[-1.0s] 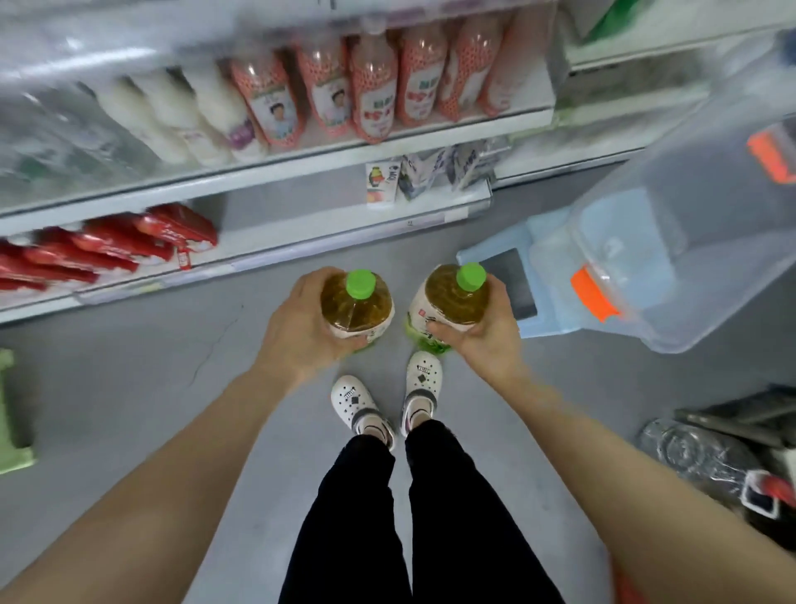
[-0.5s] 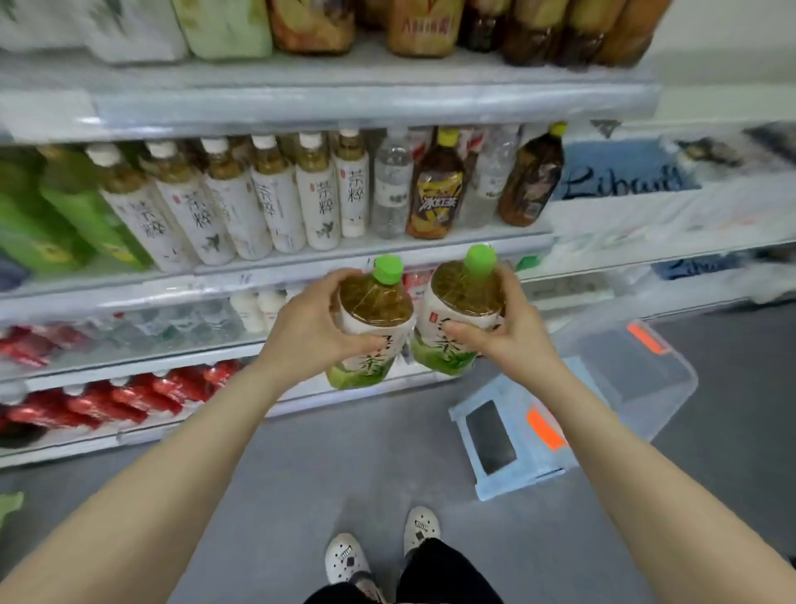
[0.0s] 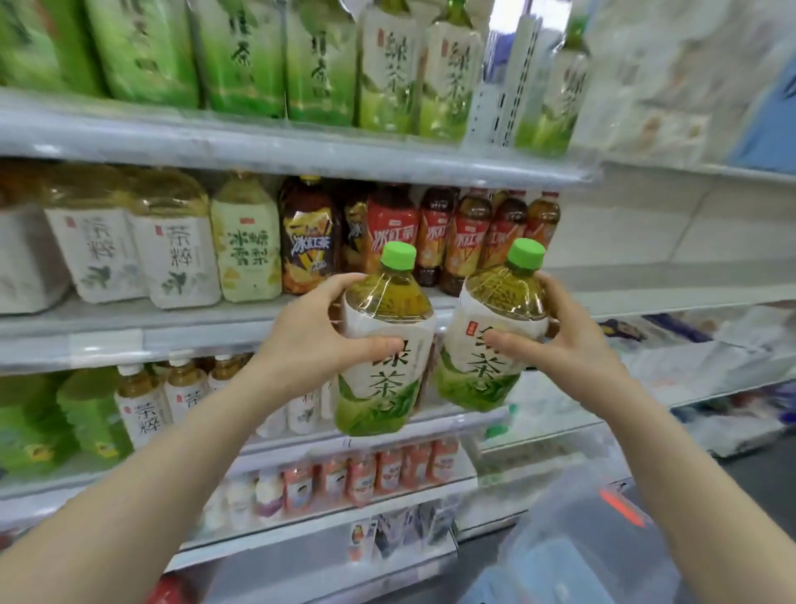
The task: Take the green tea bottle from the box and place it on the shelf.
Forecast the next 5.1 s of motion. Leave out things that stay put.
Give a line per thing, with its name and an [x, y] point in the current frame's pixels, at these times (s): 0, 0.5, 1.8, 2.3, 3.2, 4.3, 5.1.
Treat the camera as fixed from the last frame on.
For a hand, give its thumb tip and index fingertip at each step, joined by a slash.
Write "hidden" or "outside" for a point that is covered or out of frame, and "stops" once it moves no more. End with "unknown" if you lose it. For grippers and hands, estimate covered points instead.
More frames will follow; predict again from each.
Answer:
green tea bottle with white and green label: [383, 346] [450, 134] [503, 64] [532, 72] [521, 92] [501, 91] [505, 88]
green tea bottle with white and green label: [494, 330] [603, 62] [484, 52] stops
left hand: [405, 344]/[376, 275] [500, 84]/[451, 67] [549, 2]/outside [482, 67]/[481, 4] [455, 110]/[471, 17] [465, 115]/[475, 18] [460, 123]/[474, 19]
right hand: [487, 336]/[516, 270] [609, 47]/outside [544, 31]/[520, 14] [551, 48]/[566, 17] [507, 119]/[541, 15] [507, 93]/[530, 22] [509, 78]/[535, 18]

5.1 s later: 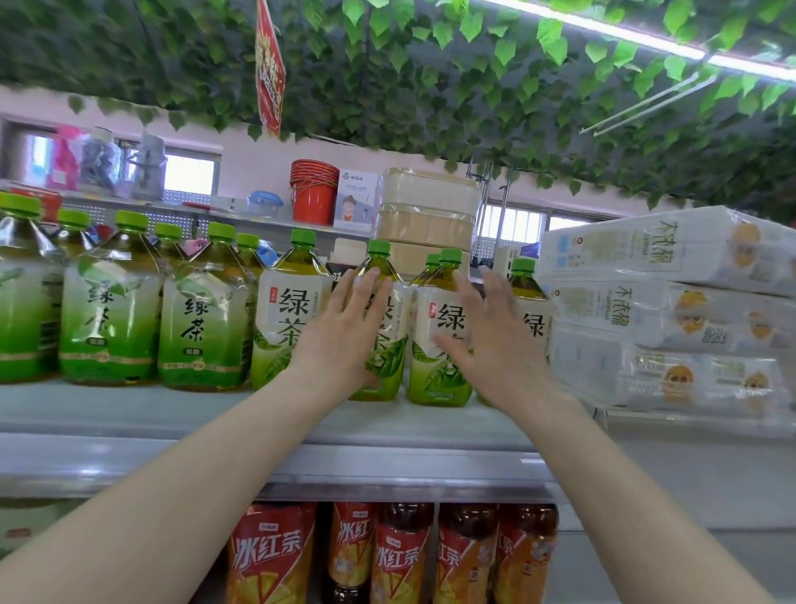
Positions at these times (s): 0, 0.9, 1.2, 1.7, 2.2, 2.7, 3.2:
left hand: [384, 376]/[385, 270] [306, 372]/[305, 264] [288, 362]/[277, 247] [229, 368]/[219, 247] [224, 360]/[210, 242] [139, 360]/[131, 236] outside
right hand: [436, 330]/[461, 267] [360, 371]/[369, 276] [328, 319]/[350, 249] [253, 282]/[293, 236] [251, 280]/[289, 233] [187, 338]/[197, 249] [82, 321]/[106, 239]

